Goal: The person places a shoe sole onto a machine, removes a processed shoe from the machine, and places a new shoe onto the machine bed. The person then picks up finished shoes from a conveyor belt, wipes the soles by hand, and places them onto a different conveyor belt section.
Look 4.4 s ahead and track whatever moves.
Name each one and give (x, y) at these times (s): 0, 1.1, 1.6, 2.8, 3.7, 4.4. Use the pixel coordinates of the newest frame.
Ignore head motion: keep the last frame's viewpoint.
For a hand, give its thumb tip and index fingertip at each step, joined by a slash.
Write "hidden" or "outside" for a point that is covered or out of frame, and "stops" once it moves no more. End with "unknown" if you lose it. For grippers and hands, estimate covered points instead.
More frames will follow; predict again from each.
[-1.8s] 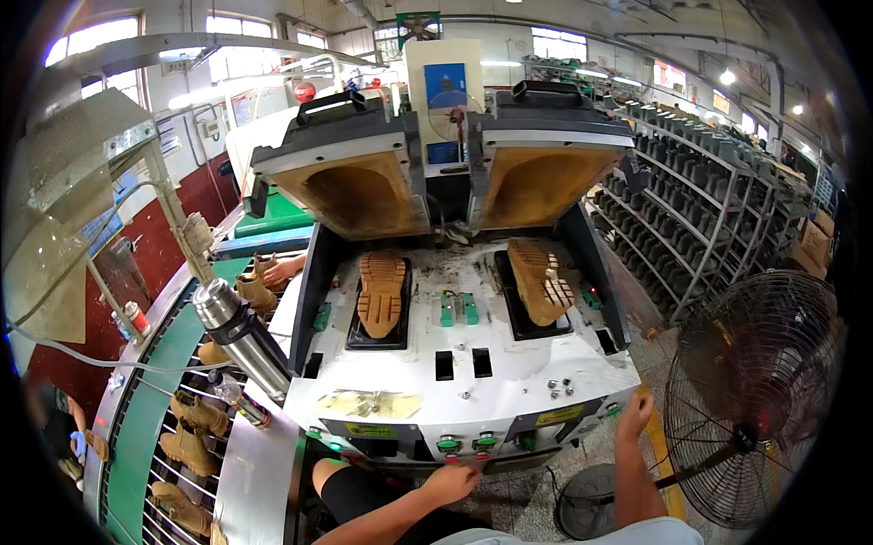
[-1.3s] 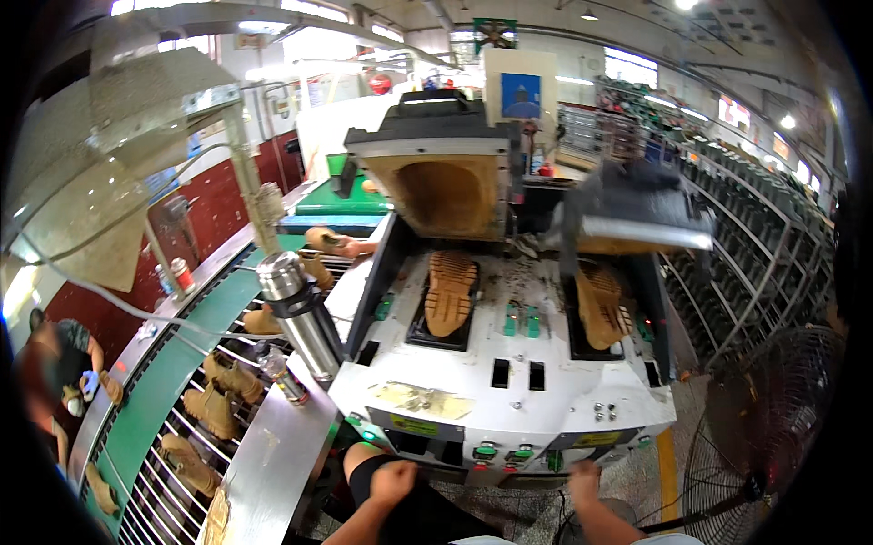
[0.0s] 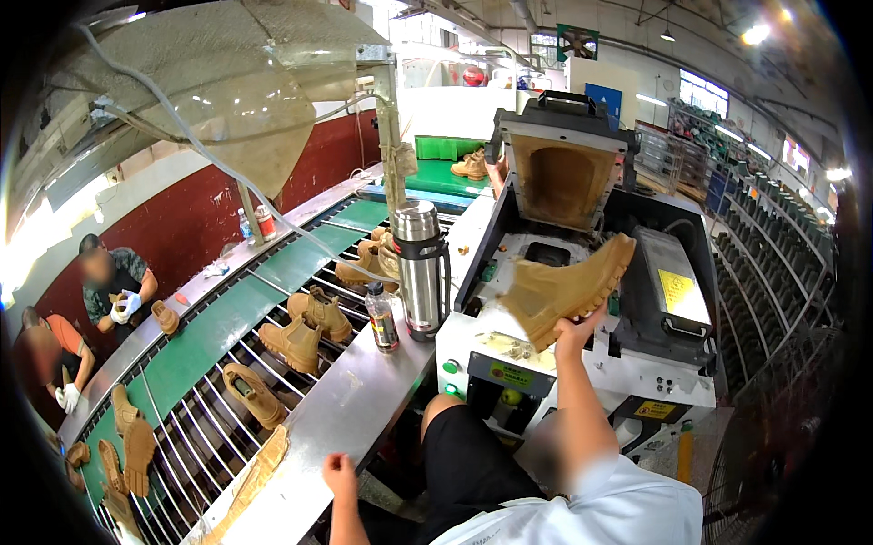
tan work boot: (562, 289) (255, 500) (258, 486) (258, 507) (235, 395) (248, 395)
tan work boot: (138, 455) (138, 455) (138, 455) (138, 455) (138, 455) (151, 437)
left hand: (353, 457)/(351, 455) (280, 538)/(262, 542) (274, 530)/(261, 531) (269, 533)/(248, 527) (263, 409)/(235, 408) (153, 472)/(140, 454)
right hand: (561, 325)/(593, 298) (522, 295)/(533, 283) (515, 290)/(529, 279) (520, 291)/(523, 283) (317, 487)/(315, 484) (281, 481)/(282, 476)

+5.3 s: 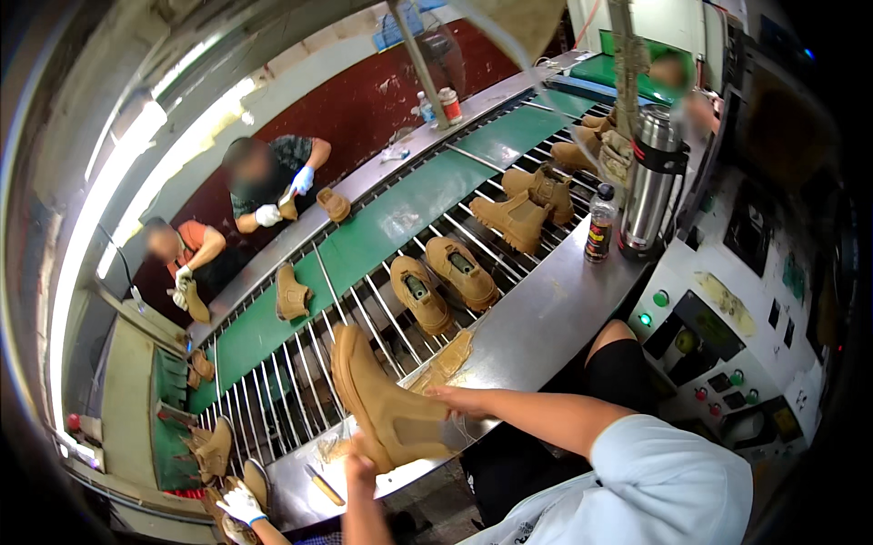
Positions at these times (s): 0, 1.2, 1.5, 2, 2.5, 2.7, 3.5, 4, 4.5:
tan work boot: (389, 406) (787, 216) (765, 208) (753, 211) (758, 209) stops
left hand: (367, 457)/(362, 432) (515, 384)/(510, 390) (508, 388)/(507, 398) (512, 385)/(510, 392) (514, 384)/(511, 394) (512, 384)/(509, 393) (514, 382)/(511, 392) (513, 382)/(510, 392) (594, 328)/(592, 323)
right hand: (425, 402)/(424, 400) (788, 200)/(798, 185) (761, 187)/(779, 184) (746, 196)/(762, 196) (741, 229)/(754, 210) (749, 215)/(754, 206) (738, 230)/(750, 204) (741, 232)/(749, 209) (801, 295)/(807, 285)

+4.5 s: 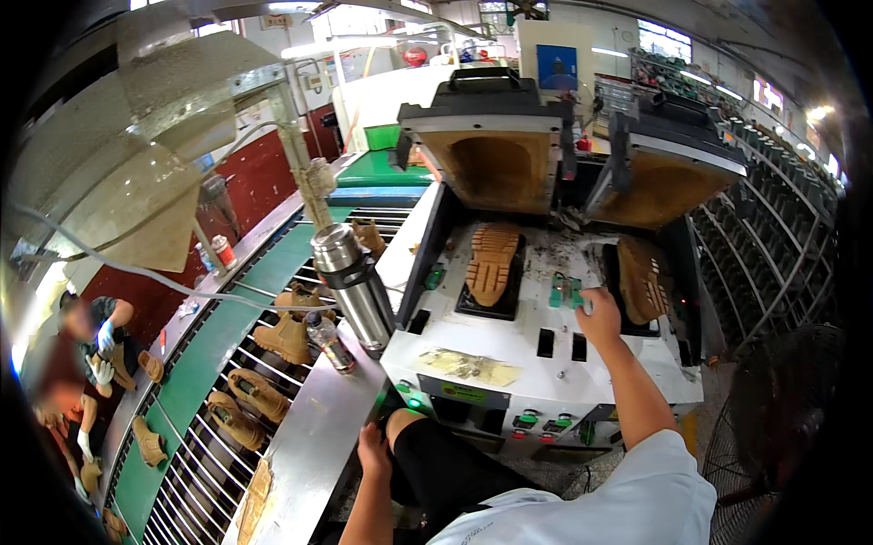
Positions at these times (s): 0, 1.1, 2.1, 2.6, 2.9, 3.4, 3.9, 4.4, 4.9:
tan work boot: (641, 279) (671, 295) (214, 476) (217, 444) (219, 441) (233, 437) stops
tan work boot: hidden hidden (140, 508) (140, 508) (140, 508) (140, 508) (142, 505) (151, 512) (186, 529)
left hand: (362, 429)/(368, 423) (380, 487)/(382, 486) (211, 505)/(217, 490) (236, 449)/(220, 457) (241, 447)/(225, 453) (179, 507)/(168, 507) (146, 503)/(137, 504) (153, 516)/(150, 518) (185, 536)/(185, 544)
right hand: (580, 308)/(584, 295) (643, 317)/(683, 309) (383, 448)/(386, 442) (389, 448)/(394, 447) (309, 487)/(308, 486) (269, 517)/(265, 510) (266, 521)/(262, 514) (263, 523)/(260, 518) (278, 517)/(279, 515)

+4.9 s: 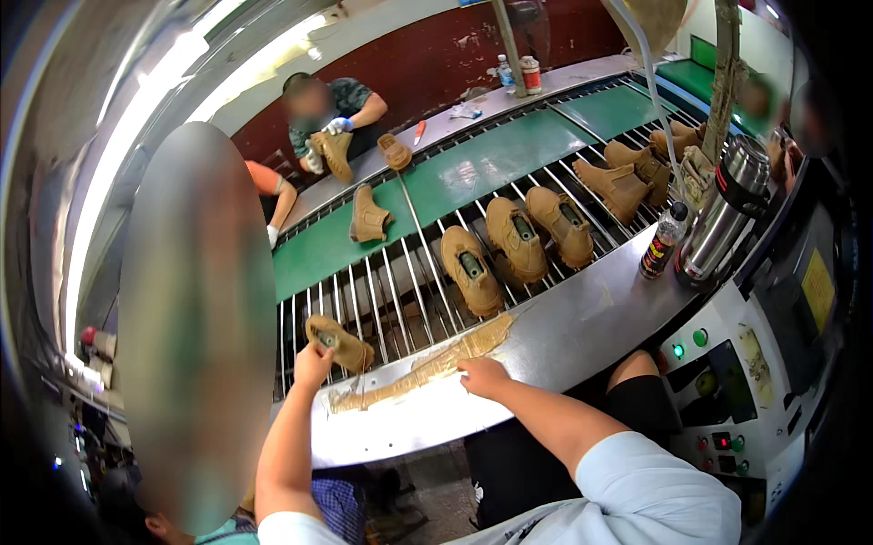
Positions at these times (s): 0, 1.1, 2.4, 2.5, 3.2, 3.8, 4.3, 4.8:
tan work boot: (340, 343) (415, 371) (742, 427) (749, 424) hidden hidden hidden hidden
left hand: (332, 349)/(323, 357) (373, 360)/(366, 372) (660, 474)/(673, 451) (671, 478)/(683, 444) (776, 444)/(783, 420) (671, 420)/(669, 423) (672, 417)/(670, 420) (679, 437)/(675, 433)
right hand: (465, 378)/(466, 376) (515, 381)/(516, 375) (733, 510)/(785, 414) (737, 508)/(786, 414) unknown

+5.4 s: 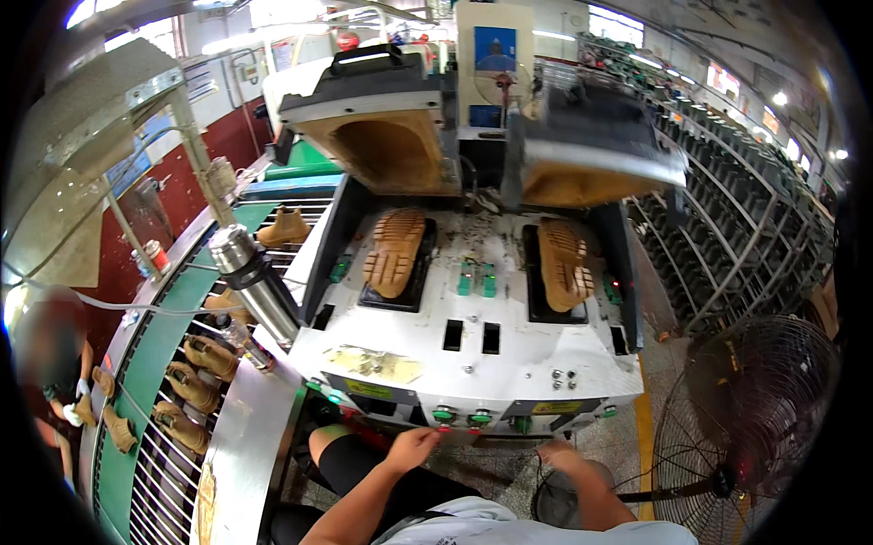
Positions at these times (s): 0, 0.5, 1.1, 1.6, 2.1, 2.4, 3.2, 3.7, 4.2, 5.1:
tan work boot: (393, 252) (379, 254) (390, 240) (354, 320) (218, 520) outside (161, 472) (179, 453) stops
left hand: (440, 438)/(442, 439) (239, 520)/(243, 521) (256, 528)/(260, 532) (265, 488)/(261, 480) outside/(233, 541) outside (158, 478)/(158, 481) (188, 486)/(184, 485) (122, 469)/(116, 471) (109, 455)/(105, 461)
right hand: (547, 461)/(548, 458) (377, 259)/(404, 226) (380, 267)/(405, 229) (335, 367)/(343, 341) (334, 350)/(339, 322) (403, 284)/(411, 271) (392, 402)/(390, 395) (229, 466)/(224, 460) (212, 472)/(216, 470) (211, 478)/(217, 476)

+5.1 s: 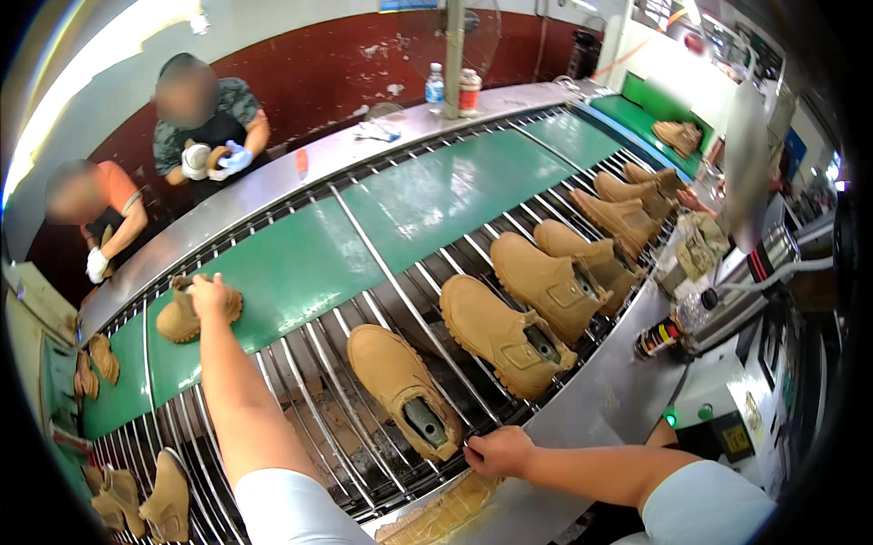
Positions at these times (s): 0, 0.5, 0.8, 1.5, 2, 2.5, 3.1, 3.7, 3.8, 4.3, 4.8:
tan work boot: (195, 309) (283, 326) (419, 446) outside hidden (787, 451) (788, 348) (769, 328) (770, 329) (771, 329) (785, 335)
left hand: (217, 277)/(200, 279) (206, 309)/(200, 316) (218, 362)/(217, 376) unknown
right hand: (469, 450)/(485, 451) (459, 453)/(470, 452) (456, 449)/(466, 446) outside (723, 496)/(718, 449) (753, 482)/(777, 416) (802, 342)/(815, 325) (774, 315)/(786, 309) (775, 317)/(784, 312) (775, 317)/(783, 318) (777, 348)/(783, 339)

